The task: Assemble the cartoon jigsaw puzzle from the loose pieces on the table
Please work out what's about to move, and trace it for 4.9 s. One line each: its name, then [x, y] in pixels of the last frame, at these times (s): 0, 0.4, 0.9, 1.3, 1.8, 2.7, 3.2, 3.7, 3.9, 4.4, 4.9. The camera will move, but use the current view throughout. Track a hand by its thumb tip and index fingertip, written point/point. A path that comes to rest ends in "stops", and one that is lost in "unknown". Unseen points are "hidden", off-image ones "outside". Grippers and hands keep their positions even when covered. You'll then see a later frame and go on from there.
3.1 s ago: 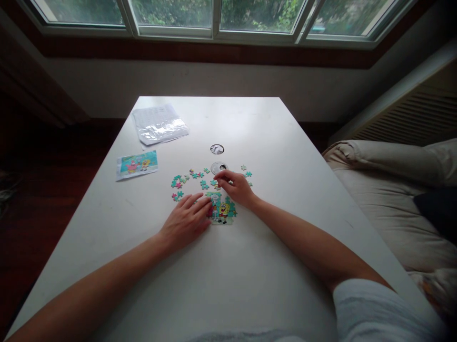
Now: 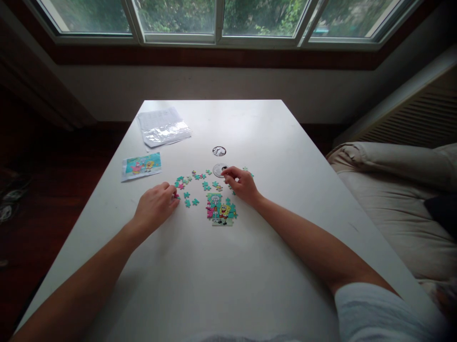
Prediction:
yellow and pink jigsaw piece: [193, 173] [193, 173] [193, 173] [193, 173] [193, 173] [193, 173] [191, 175] [191, 174] [193, 174] [192, 175] [206, 194]
left hand: [176, 198]/[175, 198] [177, 200]/[174, 198] [176, 201]/[176, 198] [176, 201]/[176, 198] [177, 200]/[176, 197] [178, 198]/[180, 193] [179, 196]/[181, 192] [179, 196]/[181, 193] [179, 197]/[181, 193] [179, 197]/[181, 193] [186, 197]/[188, 193]
right hand: [227, 177]/[222, 177] [226, 177]/[222, 177] [226, 177]/[222, 177] [233, 171]/[228, 171] [222, 174]/[219, 174] [192, 173]/[189, 171] [192, 180]/[189, 176] [196, 175]/[191, 173] [198, 173]/[192, 170] [195, 177]/[193, 176] [210, 200]/[208, 199]

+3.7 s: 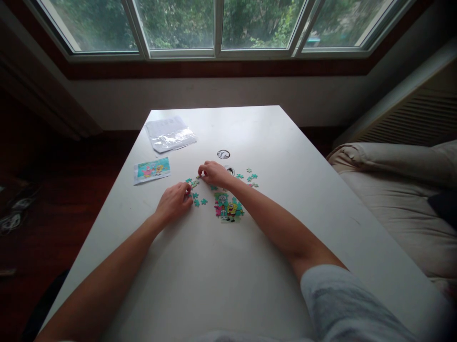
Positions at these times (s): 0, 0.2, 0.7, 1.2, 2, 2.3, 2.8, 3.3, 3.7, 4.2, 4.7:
yellow and pink jigsaw piece: [199, 177] [200, 177] [199, 178] [215, 195] [216, 214] stops
left hand: [189, 197]/[191, 194] [190, 198]/[191, 194] [189, 198]/[191, 194] [197, 197]/[198, 194] [213, 213]/[212, 218] [212, 213]/[211, 216] [214, 213]/[211, 216] [216, 215]/[214, 218] [218, 215]/[215, 218] [213, 210]/[211, 213] [213, 211]/[213, 212]
right hand: [204, 177]/[199, 176] [206, 175]/[200, 173] [203, 179]/[201, 178] [220, 199]/[218, 198] [227, 212]/[225, 212] stops

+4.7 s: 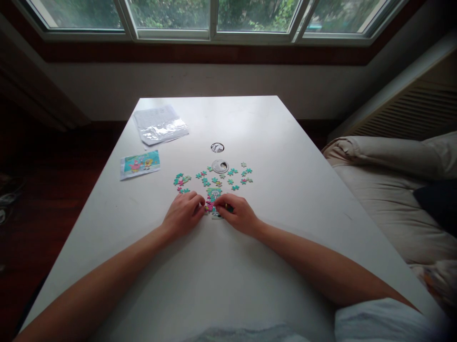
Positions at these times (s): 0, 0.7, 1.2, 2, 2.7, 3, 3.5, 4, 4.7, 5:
yellow and pink jigsaw piece: [206, 212] [208, 215] [209, 216] [209, 216] [209, 215] [209, 217] [207, 223] stops
pale yellow-green jigsaw piece: [218, 183] [218, 183] [218, 183] [218, 183] [218, 183] [218, 183] [218, 183] [219, 184] [227, 186] [229, 188]
left hand: [204, 207]/[203, 207] [208, 221]/[209, 216] [208, 220]/[208, 216] [206, 223]/[207, 220] [208, 221]/[208, 218] [206, 224]/[206, 221] [197, 202]/[196, 204] [195, 201]/[194, 201] [200, 207]/[200, 208] [201, 207]/[200, 208]
right hand: [218, 208]/[215, 209] [219, 207]/[215, 209] [218, 208]/[216, 209] [218, 208]/[216, 209] [218, 208]/[216, 208] [219, 208]/[215, 209] [222, 203]/[219, 203] [227, 190]/[219, 185] [229, 190]/[226, 188] [230, 191]/[230, 189]

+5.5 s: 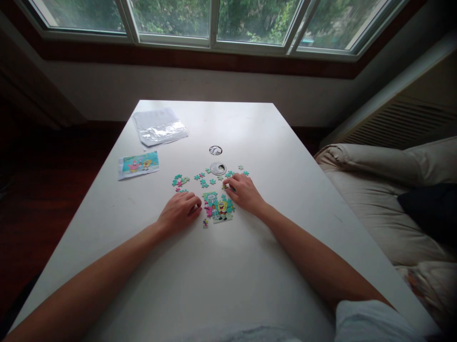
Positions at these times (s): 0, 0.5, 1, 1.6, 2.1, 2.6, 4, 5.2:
pale yellow-green jigsaw piece: [226, 186] [228, 189] [223, 192] [208, 212] stops
left hand: [199, 207]/[199, 209] [199, 207]/[199, 209] [202, 211]/[208, 209] [200, 209]/[210, 207] [201, 210]/[210, 206] [201, 209]/[210, 206] [201, 209]/[207, 205] [198, 221]/[201, 218]
right hand: [227, 190]/[224, 186] [230, 193]/[230, 191] [226, 193]/[225, 193] [212, 215]/[211, 215] [211, 216]/[211, 216] [211, 216]/[211, 215] [214, 222]/[208, 220] [218, 211]/[211, 199]

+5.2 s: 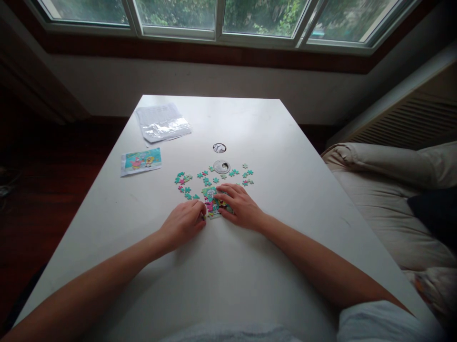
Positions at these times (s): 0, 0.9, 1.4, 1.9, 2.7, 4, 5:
pink jigsaw piece: [182, 181] [182, 181] [182, 181] [182, 181] [180, 182] [183, 188] [187, 191]
left hand: [201, 220]/[204, 216] [202, 217]/[207, 214] [203, 222]/[205, 224] [202, 231]/[206, 224] [184, 183]/[184, 182] [183, 190]/[185, 188] [188, 192]/[187, 191]

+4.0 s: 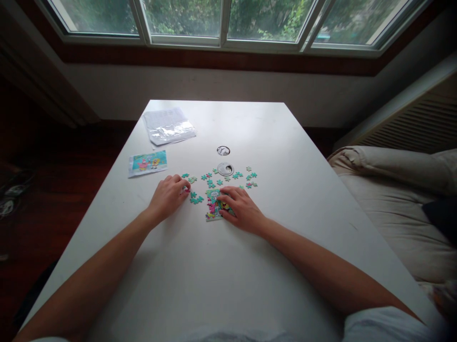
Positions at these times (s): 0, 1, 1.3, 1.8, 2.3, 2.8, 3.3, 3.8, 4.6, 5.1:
pink jigsaw piece: [187, 189] [192, 192] [201, 199] [207, 203] [208, 203] [207, 205] [208, 205] stops
left hand: [188, 191]/[190, 190] [192, 193]/[191, 193] [200, 198]/[201, 198] [204, 203]/[209, 203] [202, 203]/[208, 204] [203, 204]/[208, 202] [205, 207]/[210, 207] [209, 210]/[209, 210] [208, 209]/[208, 211] [206, 218]/[208, 217]

